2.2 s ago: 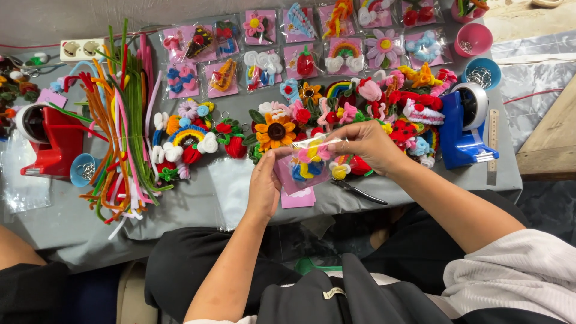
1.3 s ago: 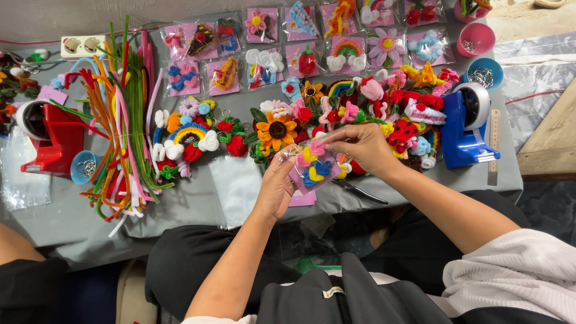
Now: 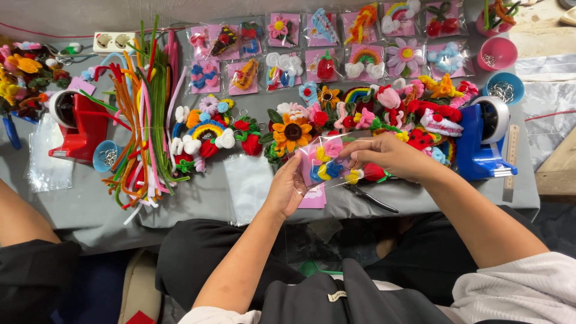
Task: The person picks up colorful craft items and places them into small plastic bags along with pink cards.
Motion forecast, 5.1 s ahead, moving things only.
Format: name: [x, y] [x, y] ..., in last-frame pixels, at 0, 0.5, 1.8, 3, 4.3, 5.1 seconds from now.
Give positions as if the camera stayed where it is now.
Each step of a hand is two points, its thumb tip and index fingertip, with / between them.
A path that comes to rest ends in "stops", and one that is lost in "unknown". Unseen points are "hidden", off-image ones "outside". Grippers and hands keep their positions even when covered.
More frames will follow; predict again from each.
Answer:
clear bag with pink card and heart crafts: [324, 162] [319, 162] [308, 152] [316, 159] [314, 172] [319, 173]
left hand: [297, 155]/[305, 153] [311, 164]/[311, 157] [288, 154]/[297, 145] [303, 164]/[296, 152] [303, 160]/[285, 134] [307, 162]/[297, 140]
right hand: [355, 157]/[340, 156] [353, 158]/[341, 150] [340, 145]/[337, 145] [349, 138]/[348, 130] [351, 159]/[331, 163] [347, 155]/[344, 152]

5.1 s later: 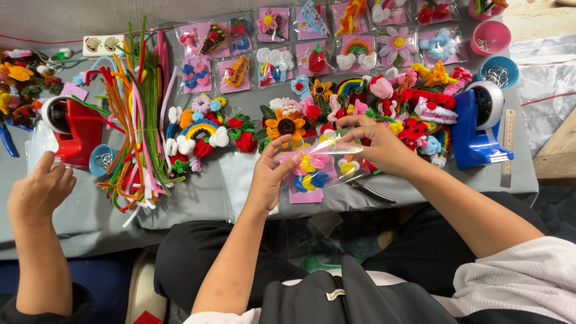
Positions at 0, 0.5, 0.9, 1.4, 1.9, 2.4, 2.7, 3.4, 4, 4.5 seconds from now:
clear bag with pink card and heart crafts: [311, 170] [318, 169] [313, 162] [312, 163] [295, 145] [319, 152] [320, 147] [320, 147] [317, 159] [319, 158]
left hand: [298, 159]/[288, 138] [302, 157]/[299, 144] [309, 163]/[304, 151] [308, 162]/[305, 155] [287, 148]/[287, 142] [297, 153]/[294, 143] [300, 156]/[297, 150] [302, 158]/[300, 152] [300, 151]/[299, 148] [300, 149]/[303, 146]
right hand: [338, 150]/[336, 147] [334, 160]/[330, 158] [337, 155]/[336, 154] [338, 172]/[336, 161] [342, 130]/[342, 120] [345, 124]/[348, 124] [344, 129]/[342, 121] [341, 141]/[337, 134] [338, 140]/[335, 140] [340, 137]/[339, 137]

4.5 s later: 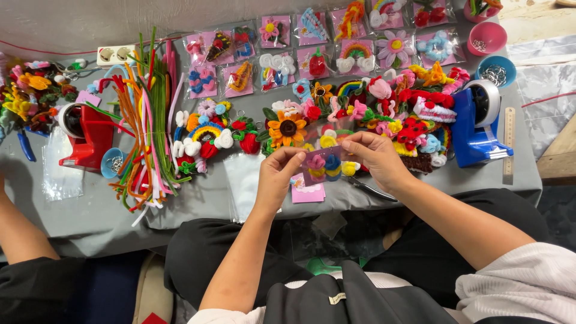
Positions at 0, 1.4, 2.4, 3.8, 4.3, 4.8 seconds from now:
left hand: [304, 155]/[306, 152] [295, 152]/[299, 150] [319, 162]/[314, 152] [324, 186]/[308, 145] [309, 162]/[301, 152] [310, 169]/[307, 158]
right hand: [344, 143]/[342, 143] [344, 154]/[340, 150] [347, 150]/[347, 151] [381, 123]/[341, 145] [352, 148]/[354, 140] [347, 185]/[337, 161]

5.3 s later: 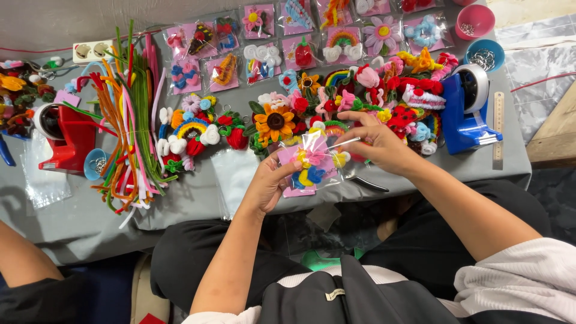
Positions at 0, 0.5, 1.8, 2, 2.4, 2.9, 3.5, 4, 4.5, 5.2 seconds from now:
clear bag with pink card and heart crafts: [309, 165] [314, 165] [322, 165] [320, 166] [317, 165] [321, 166] [317, 160] stops
left hand: [301, 165]/[296, 155] [306, 162]/[306, 155] [300, 148]/[306, 150] [297, 148]/[302, 151] [294, 146]/[298, 151] [299, 152]/[296, 148] [293, 145]/[294, 142] [298, 150]/[301, 148] [293, 144]/[296, 141] [293, 146]/[298, 143]
right hand: [342, 150]/[333, 144] [334, 157]/[334, 157] [344, 138]/[356, 132] [344, 141]/[342, 136] [337, 153]/[332, 143] [340, 142]/[336, 143] [341, 147]/[345, 140] [343, 147]/[341, 147] [404, 137]/[400, 131] [502, 136]/[498, 133]

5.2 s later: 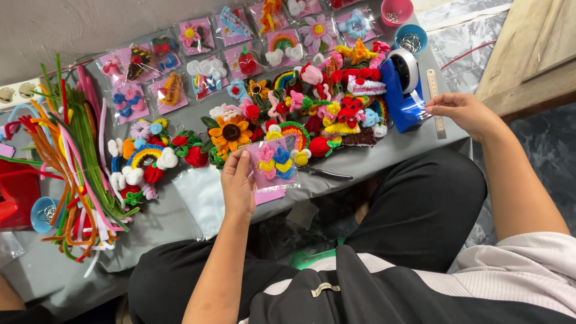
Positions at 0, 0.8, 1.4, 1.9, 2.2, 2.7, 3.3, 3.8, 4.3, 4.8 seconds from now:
clear bag with pink card and heart crafts: [274, 162] [273, 162] [273, 162] [268, 158] [266, 157] [265, 160] [271, 158] [260, 165] [218, 182] [227, 186]
left hand: [244, 155]/[249, 151] [242, 155]/[246, 152] [242, 155]/[246, 153] [240, 151]/[242, 148] [239, 152]/[240, 151] [243, 153]/[243, 148] [254, 162]/[251, 150] [234, 154]/[242, 154] [215, 156]/[225, 154] [229, 159]/[238, 157]
right hand: [431, 111]/[427, 109] [436, 114]/[434, 116] [426, 126]/[424, 128] [313, 139]/[319, 112] [285, 156]/[287, 126] [284, 155]/[283, 125] [284, 143]/[286, 108] [278, 154]/[280, 121] [246, 175]/[245, 176] [239, 179]/[240, 181]

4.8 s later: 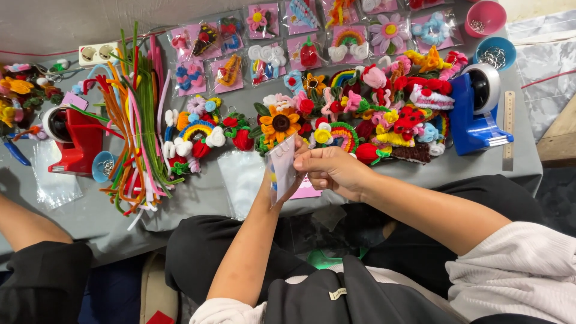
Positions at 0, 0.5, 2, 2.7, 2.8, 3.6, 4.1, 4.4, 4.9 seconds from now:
clear bag with pink card and heart crafts: [283, 168] [288, 170] [295, 149] [306, 147] [305, 147] [308, 143] [239, 71] [232, 18] [233, 12]
left hand: [287, 143]/[297, 142] [293, 141]/[301, 145] [267, 134]/[274, 141] [300, 151]/[298, 140] [301, 151]/[300, 140] [305, 158]/[299, 143] [241, 85]/[235, 82] [221, 33]/[221, 32] [225, 21]/[199, 12]
right hand: [299, 164]/[299, 166] [296, 167]/[297, 168] [316, 139]/[310, 134] [317, 149]/[320, 135] [317, 151]/[321, 137] [319, 147]/[325, 134] [352, 138]/[349, 121] [352, 149]/[345, 131] [355, 151]/[348, 130]

